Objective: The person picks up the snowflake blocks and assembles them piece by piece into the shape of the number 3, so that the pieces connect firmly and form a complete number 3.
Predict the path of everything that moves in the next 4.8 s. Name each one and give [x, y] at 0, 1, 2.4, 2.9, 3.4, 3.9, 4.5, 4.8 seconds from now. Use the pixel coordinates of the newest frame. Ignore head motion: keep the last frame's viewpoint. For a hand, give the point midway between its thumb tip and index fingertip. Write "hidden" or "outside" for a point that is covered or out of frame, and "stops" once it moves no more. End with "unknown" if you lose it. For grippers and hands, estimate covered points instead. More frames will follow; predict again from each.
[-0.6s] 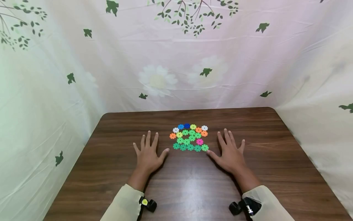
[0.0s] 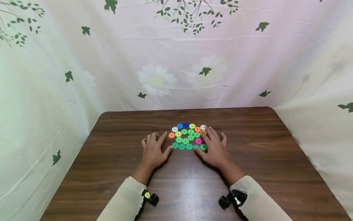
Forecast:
left hand: [172, 140] [178, 145] [178, 150] stops
right hand: [201, 141] [190, 147] [193, 152] stops

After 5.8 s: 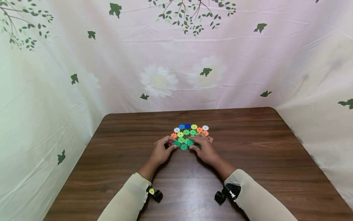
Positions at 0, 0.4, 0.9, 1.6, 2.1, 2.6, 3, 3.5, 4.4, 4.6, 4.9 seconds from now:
dark green snowflake block: [190, 143] [189, 142] [188, 143] [188, 144] [187, 145] [187, 146] [186, 145] [184, 143] [180, 140] stops
right hand: [191, 143] [190, 144] [190, 144] [189, 145] [189, 147] [188, 148] [188, 147] [189, 146] [187, 151] stops

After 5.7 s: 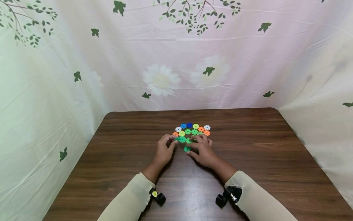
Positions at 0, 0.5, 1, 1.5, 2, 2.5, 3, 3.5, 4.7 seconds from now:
dark green snowflake block: [178, 139] [178, 139] [178, 140] [179, 140] [179, 141] [181, 143] [181, 143] stops
dark green snowflake block: [183, 139] [183, 139] [183, 140] [183, 140] [184, 142] [186, 143] [186, 143] [186, 143] [187, 145]
dark green snowflake block: [187, 149] [188, 149] [189, 149] [190, 146] [191, 143] stops
left hand: [180, 140] [180, 141] [180, 141] [180, 142] [181, 142] [182, 143] [183, 143] [182, 143] [185, 147]
right hand: [189, 150] [189, 151] [191, 151] [193, 147] [195, 144] stops

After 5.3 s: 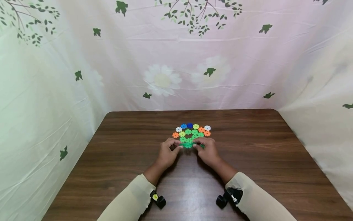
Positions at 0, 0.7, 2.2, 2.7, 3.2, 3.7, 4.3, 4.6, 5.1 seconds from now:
dark green snowflake block: [183, 145] [180, 143] [179, 148] [179, 149] [178, 147] stops
dark green snowflake block: [193, 144] [191, 140] [188, 142] [187, 142] stops
right hand: [195, 145] [195, 141] [193, 144] [193, 143] [196, 145] [200, 148] [202, 149] [201, 149] [199, 146]

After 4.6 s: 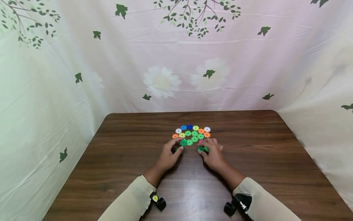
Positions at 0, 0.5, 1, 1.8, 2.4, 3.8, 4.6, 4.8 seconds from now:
dark green snowflake block: [200, 149] [198, 148] [196, 147] [195, 147] [193, 148] [190, 147] stops
left hand: [186, 144] [186, 146] [188, 150] [188, 151] stops
right hand: [200, 151] [199, 148] [196, 148] [196, 147] [195, 149] [195, 149] [209, 148] [210, 149]

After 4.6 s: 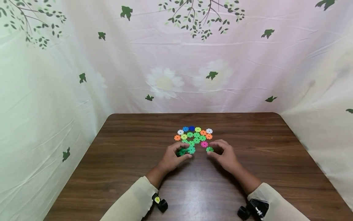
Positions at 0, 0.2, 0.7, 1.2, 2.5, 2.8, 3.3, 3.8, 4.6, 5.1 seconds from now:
dark green snowflake block: [185, 151] [185, 151] [185, 151] [185, 151] [185, 151] [185, 151] [185, 152] [186, 153] [181, 152] [177, 149]
dark green snowflake block: [191, 150] [191, 150] [191, 151] [191, 151] [191, 151] [191, 151] [191, 153] [192, 153] [186, 151] [182, 147]
light green snowflake block: [210, 150] [210, 150] [209, 150] [210, 152] [199, 148] [197, 149] [196, 151] [196, 152] [191, 149] [187, 143]
left hand: [193, 152] [193, 151] [193, 152] [194, 152] [194, 152] [194, 152] [194, 153] [195, 154] [191, 152] [188, 147]
right hand: [211, 150] [212, 150] [212, 152] [213, 153] [202, 151] [200, 151] [199, 153] [198, 154] [198, 152] [196, 145]

